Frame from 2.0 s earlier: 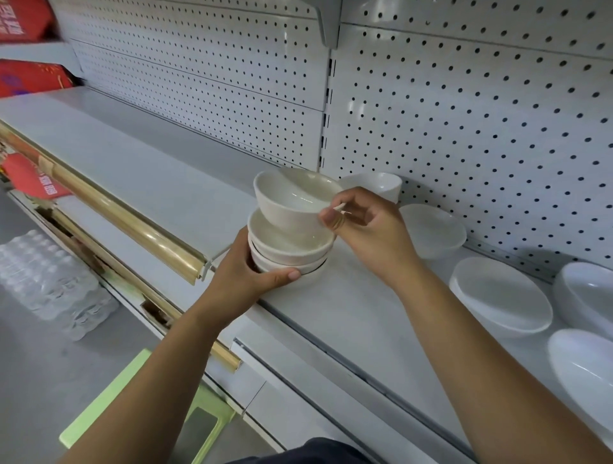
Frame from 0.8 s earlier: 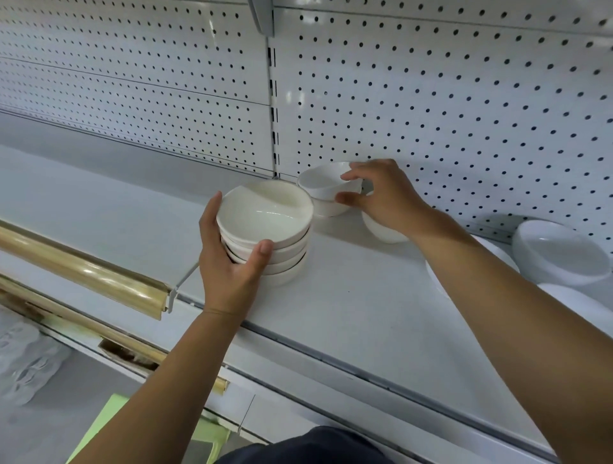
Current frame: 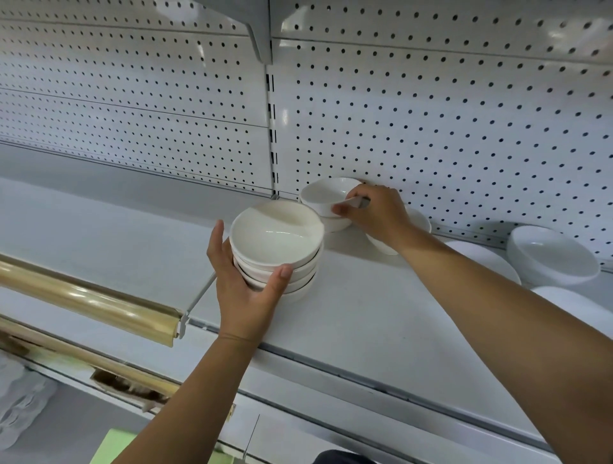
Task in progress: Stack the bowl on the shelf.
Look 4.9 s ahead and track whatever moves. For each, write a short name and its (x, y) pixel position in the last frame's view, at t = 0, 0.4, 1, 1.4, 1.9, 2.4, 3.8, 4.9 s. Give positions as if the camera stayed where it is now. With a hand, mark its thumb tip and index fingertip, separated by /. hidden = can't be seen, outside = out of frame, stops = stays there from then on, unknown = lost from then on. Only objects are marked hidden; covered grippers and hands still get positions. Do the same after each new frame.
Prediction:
cream ceramic bowl: (333, 223) (333, 223) (333, 223) (333, 223) (333, 223) (333, 223) (322, 171) (275, 222)
white ceramic bowl: (331, 196) (353, 185) (375, 271) (390, 278) stops
left hand: (287, 266)/(225, 220) (281, 261)/(227, 219) (276, 260)/(235, 221) (275, 259)/(234, 221) (275, 259)/(234, 221) (276, 259)/(235, 223) (303, 272)/(244, 226) (268, 258)/(238, 225)
right hand: (333, 206)/(345, 202) (355, 197)/(369, 196) (375, 292)/(387, 291) (388, 304)/(400, 297) (394, 291)/(425, 264) (338, 228)/(345, 209) (348, 177)/(345, 174) (302, 249)/(298, 246)

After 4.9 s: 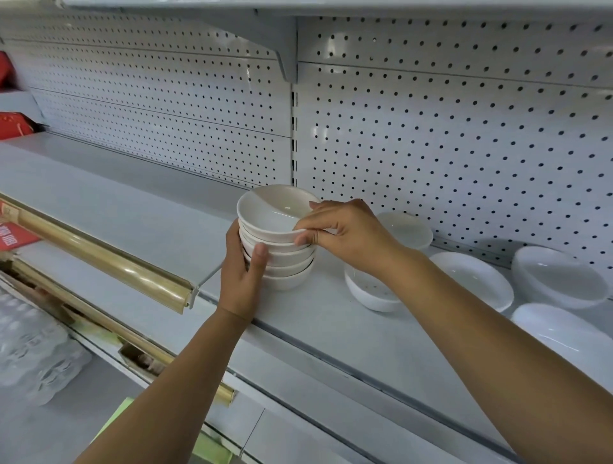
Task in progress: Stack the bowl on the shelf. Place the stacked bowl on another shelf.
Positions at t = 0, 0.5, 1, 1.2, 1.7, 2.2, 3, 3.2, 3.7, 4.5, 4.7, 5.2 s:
stack of three cream bowls: (279, 270) (279, 270) (277, 270) (278, 271) (274, 271) (281, 259) outside hidden hidden hidden hidden hidden
cream ceramic bowl: (277, 246) (277, 246) (276, 247) (278, 248) (273, 248) (279, 225) outside hidden hidden hidden hidden hidden
cream ceramic bowl: (278, 212) (279, 214) (284, 215) (288, 216) (285, 215) (296, 191) hidden hidden hidden hidden hidden hidden
left hand: (263, 238)/(248, 214) (229, 197)/(262, 200) (231, 188)/(279, 197) (235, 186)/(282, 199) (236, 185)/(278, 199) (245, 158)/(295, 179) unknown
right hand: (297, 237)/(294, 235) (296, 250)/(328, 220) (320, 242)/(311, 239) (330, 246)/(303, 236) (329, 237)/(304, 228) (301, 220)/(327, 209) unknown

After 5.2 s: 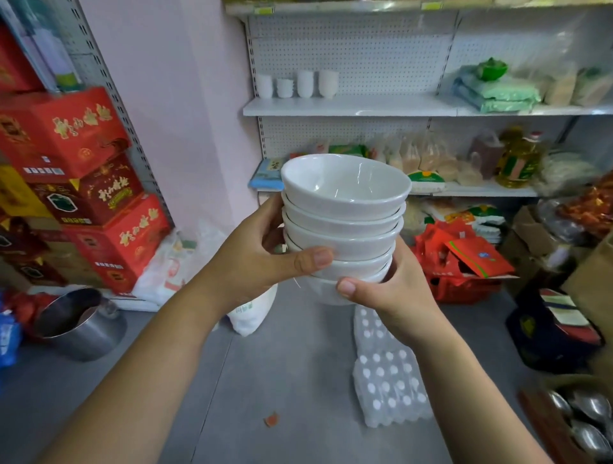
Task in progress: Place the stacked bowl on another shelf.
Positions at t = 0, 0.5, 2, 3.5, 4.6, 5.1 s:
stack of three cream bowls: (340, 271) (308, 159) (339, 90) (358, 100) (354, 95) (351, 92)
cream ceramic bowl: (344, 229) (314, 136) (342, 81) (358, 94) (355, 89) (352, 87)
cream ceramic bowl: (346, 187) (324, 117) (348, 74) (358, 90) (355, 84) (351, 82)
left hand: (325, 254)/(317, 200) (293, 132)/(293, 111) (333, 75)/(334, 67) (359, 89)/(354, 81) (351, 82)/(348, 75) (348, 78)/(345, 72)
right hand: (337, 276)/(346, 224) (299, 151)/(312, 134) (335, 91)/(341, 78) (360, 100)/(361, 91) (352, 95)/(362, 86) (348, 93)/(358, 86)

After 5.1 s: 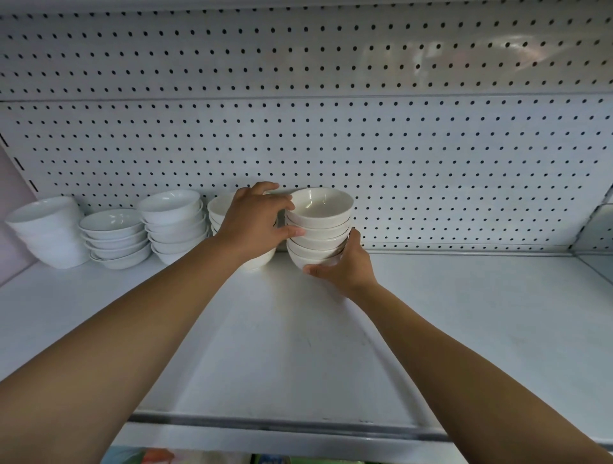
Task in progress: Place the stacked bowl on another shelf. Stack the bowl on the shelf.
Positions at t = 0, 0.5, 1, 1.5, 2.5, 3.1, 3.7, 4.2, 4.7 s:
cream ceramic bowl: (319, 232) (313, 231) (307, 225) (307, 225) hidden hidden hidden hidden hidden
cream ceramic bowl: (320, 207) (313, 205) (309, 200) (309, 200) hidden hidden hidden hidden hidden
left hand: (302, 229)/(292, 203) (287, 237)/(278, 213) (224, 353)/(206, 320) outside unknown
right hand: (305, 268)/(338, 236) (305, 271)/(338, 236) (264, 359)/(292, 281) outside unknown

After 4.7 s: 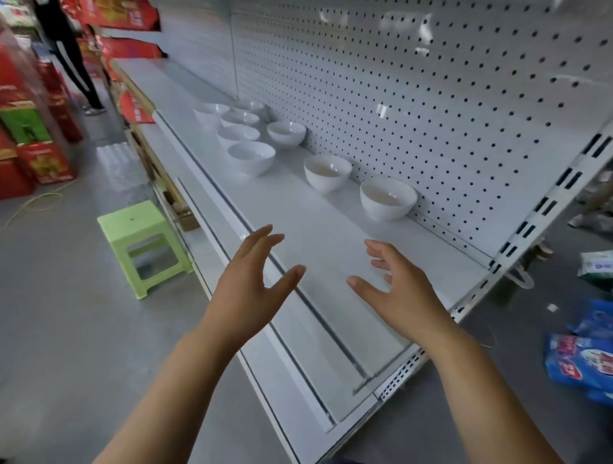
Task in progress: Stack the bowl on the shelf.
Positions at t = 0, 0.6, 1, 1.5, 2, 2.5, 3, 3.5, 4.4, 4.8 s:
white ceramic bowl: (251, 158) (251, 158) (251, 158) (251, 158) (251, 158) (252, 161) (252, 159) (244, 168) stops
white ceramic bowl: (238, 137) (238, 137) (238, 137) (238, 137) (238, 137) (235, 136) (235, 120) (247, 138) (242, 143) (243, 143)
left hand: (303, 267)/(284, 233) (296, 189)/(288, 169) (288, 165)/(286, 156) (248, 164)/(233, 146) (224, 145)/(220, 142) (226, 143)/(224, 134) (224, 133)/(219, 125) (228, 143)/(228, 134) (222, 144)/(226, 136) (221, 152)/(234, 130)
right hand: (350, 278)/(364, 241) (339, 223)/(371, 203) (320, 202)/(353, 188) (297, 183)/(324, 174) (250, 166)/(280, 157) (227, 165)/(279, 149) (225, 165)/(267, 151) (222, 163)/(263, 151) (225, 167)/(262, 158) (228, 160)/(260, 157)

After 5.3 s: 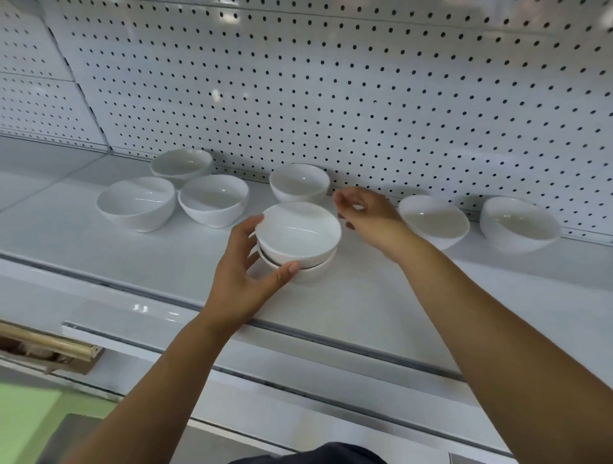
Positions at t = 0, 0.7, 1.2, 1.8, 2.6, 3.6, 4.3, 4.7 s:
white ceramic bowl: (299, 270) (299, 270) (299, 270) (299, 270) (299, 270) (297, 267) (290, 239) (289, 239)
white ceramic bowl: (298, 233) (298, 233) (298, 233) (298, 233) (298, 233) (297, 253) (290, 225) (288, 224)
white ceramic bowl: (299, 183) (299, 184) (303, 175) (302, 189) (297, 220) (298, 216) (292, 195) (290, 194)
left hand: (296, 264)/(268, 219) (299, 265)/(266, 215) (299, 264)/(266, 214) (288, 256)/(267, 215) (288, 257)/(266, 214) (265, 228)/(262, 203) (218, 217)/(197, 199) (214, 210)/(198, 207)
right hand: (331, 195)/(331, 197) (307, 193)/(316, 195) (318, 176)/(325, 181) (335, 197)/(340, 198) (327, 231)/(331, 232) (292, 269)/(327, 210) (273, 238)/(325, 197) (269, 237)/(324, 197)

